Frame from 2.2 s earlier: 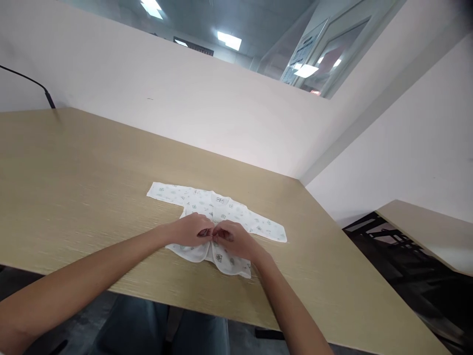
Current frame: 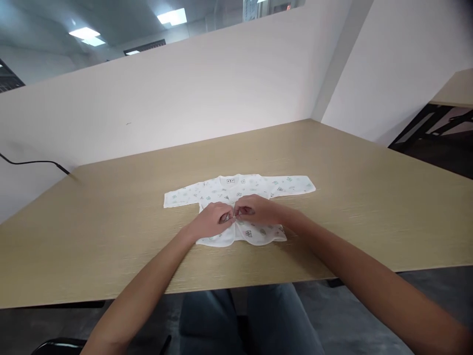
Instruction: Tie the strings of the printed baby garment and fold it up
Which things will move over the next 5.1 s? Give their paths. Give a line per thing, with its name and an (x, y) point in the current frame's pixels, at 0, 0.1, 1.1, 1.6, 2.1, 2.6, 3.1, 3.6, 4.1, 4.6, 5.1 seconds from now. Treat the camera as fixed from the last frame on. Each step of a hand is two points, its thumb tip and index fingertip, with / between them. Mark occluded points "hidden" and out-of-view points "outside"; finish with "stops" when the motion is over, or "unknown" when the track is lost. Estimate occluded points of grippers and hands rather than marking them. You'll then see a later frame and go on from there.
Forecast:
left hand: (234, 219)/(229, 222) (234, 219)/(229, 222) (235, 222)/(230, 222) (234, 219)/(231, 221) (233, 220)/(229, 222) (233, 220)/(228, 223) (234, 221)/(228, 223) (234, 216)/(228, 218) (237, 213)/(237, 206) stops
right hand: (243, 215)/(241, 219) (243, 215)/(241, 219) (240, 215)/(241, 219) (244, 215)/(243, 219) (243, 217)/(242, 219) (243, 217)/(242, 219) (244, 217)/(242, 220) (237, 215)/(244, 219) (235, 208)/(243, 221) stops

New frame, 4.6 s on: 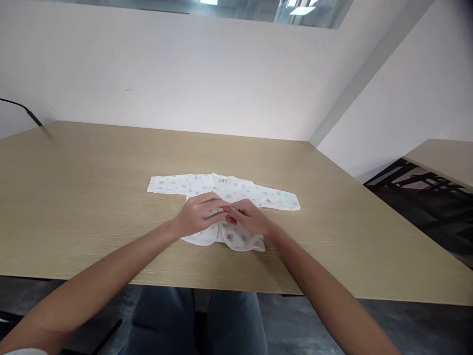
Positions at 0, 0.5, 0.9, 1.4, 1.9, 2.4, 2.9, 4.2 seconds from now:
left hand: (225, 213)/(232, 207) (225, 213)/(230, 207) (225, 216)/(235, 209) (228, 214)/(231, 210) (227, 212)/(231, 205) (228, 209)/(232, 206) (229, 208)/(229, 206) (174, 178)/(174, 178)
right hand: (224, 206)/(232, 226) (224, 206)/(230, 225) (225, 209)/(239, 234) (225, 208)/(244, 239) (226, 206)/(241, 239) (227, 203)/(235, 237) (228, 202)/(231, 238) (265, 188)/(263, 191)

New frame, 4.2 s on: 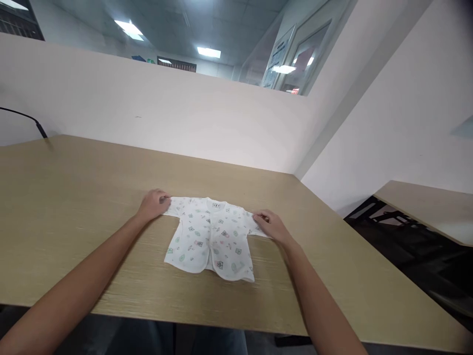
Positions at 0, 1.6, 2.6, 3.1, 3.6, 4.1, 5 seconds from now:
white printed baby garment: (211, 235) (204, 226) (199, 224) (207, 223) (202, 223) (206, 235) (208, 235)
left hand: (170, 200)/(170, 199) (123, 206)/(122, 212) unknown
right hand: (255, 216)/(254, 218) (283, 233)/(283, 235) (274, 229)/(273, 230) (275, 233)/(272, 229) (225, 218)/(221, 210) (222, 238)/(216, 239) (235, 213)/(235, 204)

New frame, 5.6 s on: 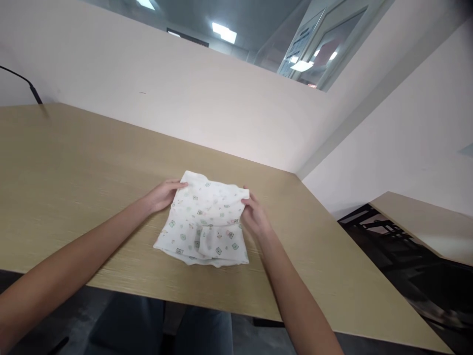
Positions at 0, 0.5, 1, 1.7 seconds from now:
white printed baby garment: (206, 220) (201, 241) (206, 223) (211, 215)
left hand: (189, 185)/(193, 183) (191, 217)/(190, 215) (189, 212)/(187, 209) (201, 226)/(190, 222)
right hand: (242, 200)/(244, 188) (234, 215)/(228, 213) (229, 213)/(229, 213) (222, 225)/(219, 217)

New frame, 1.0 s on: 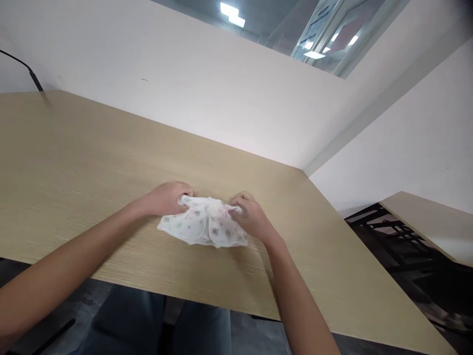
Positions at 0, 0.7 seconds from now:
white printed baby garment: (206, 220) (212, 212)
left hand: (189, 208)/(187, 205) (201, 222)/(190, 217)
right hand: (231, 210)/(230, 210) (223, 223)/(220, 214)

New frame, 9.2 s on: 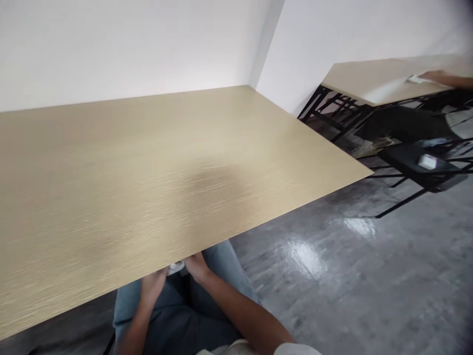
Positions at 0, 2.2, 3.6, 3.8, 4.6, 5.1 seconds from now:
white printed baby garment: (176, 267) hidden (147, 207) (154, 191) stops

